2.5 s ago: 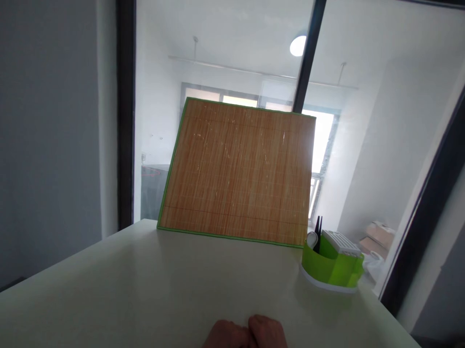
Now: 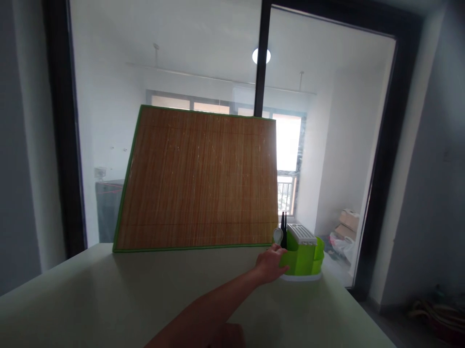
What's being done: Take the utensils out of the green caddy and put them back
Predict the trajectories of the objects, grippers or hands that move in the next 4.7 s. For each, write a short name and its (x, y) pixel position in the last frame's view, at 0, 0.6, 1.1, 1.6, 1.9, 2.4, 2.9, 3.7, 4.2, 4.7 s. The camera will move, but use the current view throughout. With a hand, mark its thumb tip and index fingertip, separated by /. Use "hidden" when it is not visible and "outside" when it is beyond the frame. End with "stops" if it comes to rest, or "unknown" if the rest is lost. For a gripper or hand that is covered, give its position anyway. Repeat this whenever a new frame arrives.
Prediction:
green plastic utensil caddy: (300, 258) (300, 258) (285, 267) (244, 282) (228, 290) (225, 297) stops
white spoons: (278, 237) (278, 237) (263, 239) (217, 250) (199, 258) (192, 263) (189, 266) (197, 263) (196, 265) (189, 259)
left hand: (289, 269)/(287, 252) (291, 266)/(289, 251) (273, 259)/(267, 258) (217, 279)/(214, 275) (198, 289)/(193, 287) (191, 299)/(186, 295) (191, 298)/(186, 295) (205, 266)/(199, 256) (202, 267)/(199, 262) (197, 251)/(193, 251)

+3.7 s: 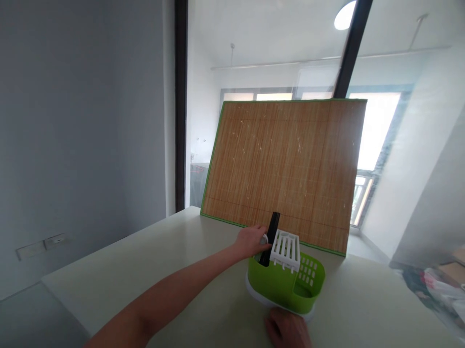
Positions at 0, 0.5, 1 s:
left hand: (271, 246)/(264, 235) (268, 246)/(265, 241) (267, 231)/(263, 230)

